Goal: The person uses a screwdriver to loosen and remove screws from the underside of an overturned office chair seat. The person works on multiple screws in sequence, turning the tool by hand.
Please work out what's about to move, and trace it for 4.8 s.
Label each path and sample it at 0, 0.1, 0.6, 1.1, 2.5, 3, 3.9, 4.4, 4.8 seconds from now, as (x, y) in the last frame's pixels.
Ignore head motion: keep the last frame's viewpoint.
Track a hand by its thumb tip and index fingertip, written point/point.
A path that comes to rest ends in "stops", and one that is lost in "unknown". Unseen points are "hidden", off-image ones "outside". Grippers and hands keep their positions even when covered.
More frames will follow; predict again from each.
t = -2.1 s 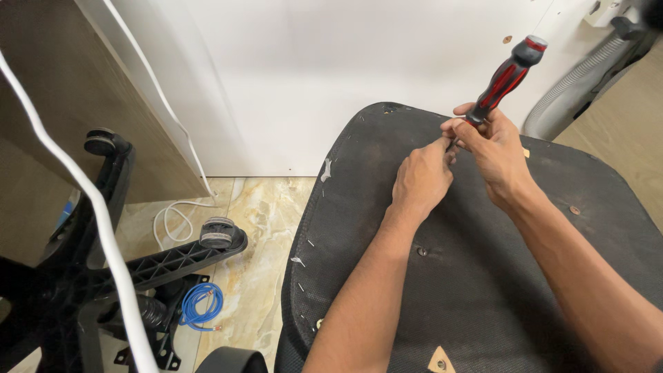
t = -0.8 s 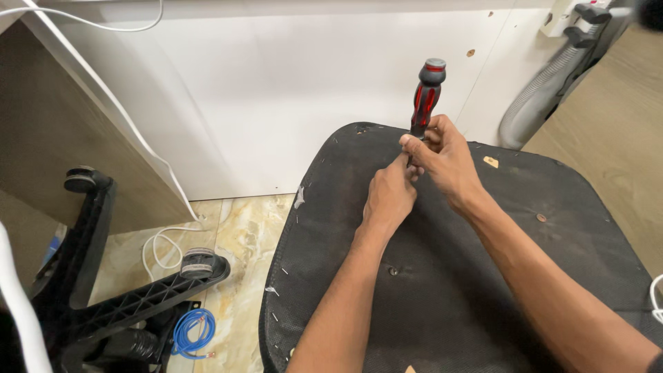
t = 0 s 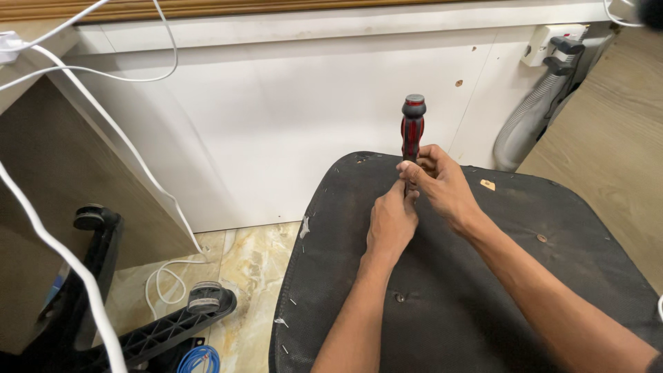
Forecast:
red and black screwdriver: (411, 142) (411, 142) (401, 141) (412, 139) (428, 148) (411, 148) (415, 145) (410, 147) (410, 142)
right hand: (405, 163)/(407, 160) (403, 165)/(410, 160) (406, 164)/(399, 155) (407, 164)/(406, 157) (408, 170)/(423, 163) (399, 172)/(399, 169) (401, 169)/(405, 167) stops

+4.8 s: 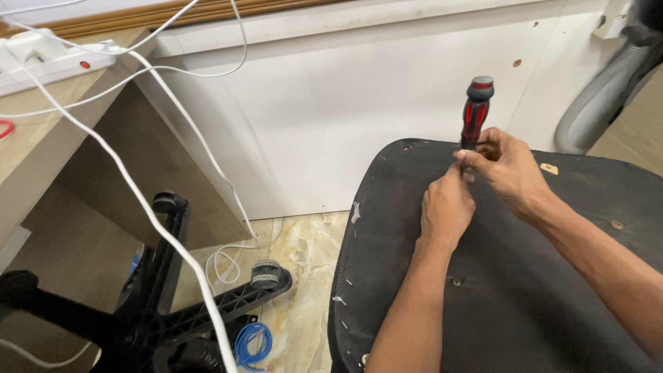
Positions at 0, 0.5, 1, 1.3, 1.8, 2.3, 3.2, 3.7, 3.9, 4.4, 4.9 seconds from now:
red and black screwdriver: (472, 125) (473, 126) (463, 129) (461, 130) (482, 127) (471, 127) (483, 124) (490, 121) stops
right hand: (458, 156)/(468, 151) (464, 153)/(457, 147) (454, 157)/(458, 155) (450, 156)/(464, 153) (465, 152)/(477, 147) (467, 149)/(455, 149) (474, 148)/(476, 139) stops

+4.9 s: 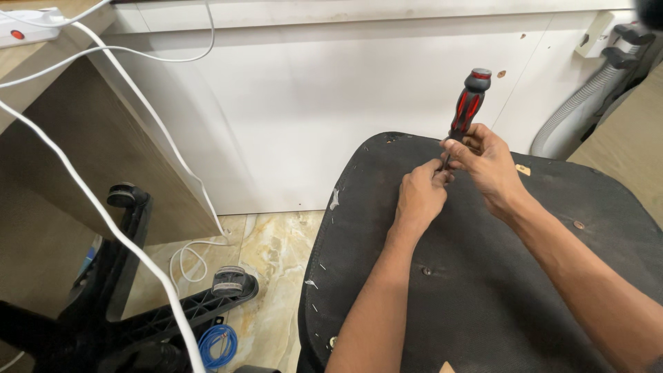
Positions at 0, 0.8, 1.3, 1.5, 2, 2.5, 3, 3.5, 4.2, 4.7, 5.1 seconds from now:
left hand: (445, 173)/(447, 171) (444, 170)/(452, 166) (449, 167)/(450, 162) (449, 170)/(449, 167) (448, 168)/(447, 164) (447, 167)/(448, 163) (444, 163)/(450, 162) (451, 159)/(453, 156) (445, 161)/(454, 155) (452, 161)/(454, 158) (456, 163)/(446, 161)
right hand: (450, 144)/(452, 137) (455, 142)/(444, 133) (454, 141)/(441, 137) (444, 145)/(444, 137) (449, 143)/(447, 137) (446, 139)/(441, 132) (452, 138)/(443, 128) (458, 136)/(450, 130) (455, 133)/(449, 132) (460, 137)/(464, 123) (457, 135)/(454, 125)

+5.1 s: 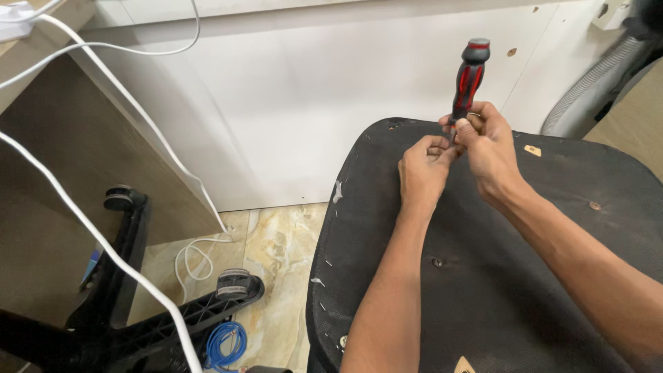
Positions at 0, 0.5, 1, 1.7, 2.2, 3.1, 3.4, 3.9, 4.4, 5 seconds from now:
left hand: (458, 148)/(447, 147) (457, 153)/(452, 150) (451, 147)/(460, 142) (455, 146)/(459, 147) (450, 149)/(455, 147) (445, 147)/(455, 143) (444, 145)/(452, 140) (455, 147)/(449, 146) (457, 145)/(457, 140) (447, 148)/(457, 139)
right hand: (458, 119)/(455, 108) (456, 119)/(452, 109) (453, 122)/(447, 119) (449, 126)/(450, 117) (449, 126)/(448, 116) (446, 121)/(447, 113) (445, 124)/(444, 114) (452, 123)/(447, 114) (465, 122)/(470, 107) (462, 124)/(461, 107)

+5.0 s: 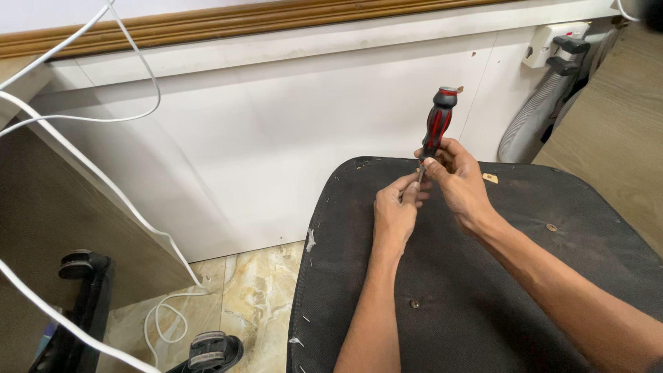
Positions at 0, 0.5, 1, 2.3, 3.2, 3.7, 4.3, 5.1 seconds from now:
red and black screwdriver: (435, 135) (428, 136) (423, 137) (431, 137) (417, 135) (425, 135) (426, 132) (436, 133)
right hand: (426, 162)/(423, 146) (413, 164)/(414, 153) (416, 165)/(418, 152) (411, 163)/(417, 155) (415, 160)/(414, 150) (417, 162)/(420, 150) (420, 159)/(418, 147) (422, 159)/(432, 144)

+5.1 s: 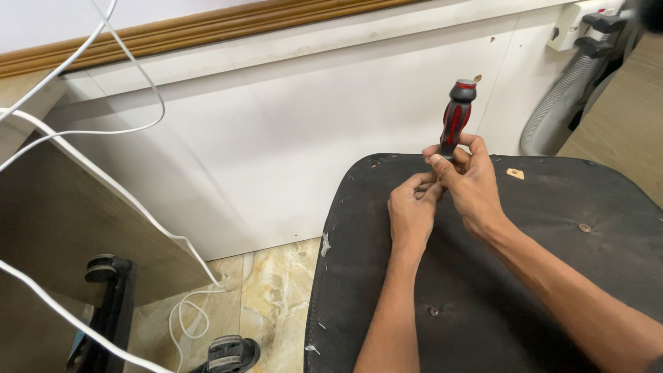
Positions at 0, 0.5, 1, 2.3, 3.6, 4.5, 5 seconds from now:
right hand: (437, 158)/(448, 141) (434, 157)/(435, 149) (433, 161)/(431, 151) (436, 156)/(437, 146) (442, 156)/(440, 142) (434, 160)/(435, 148) (440, 159)/(438, 151)

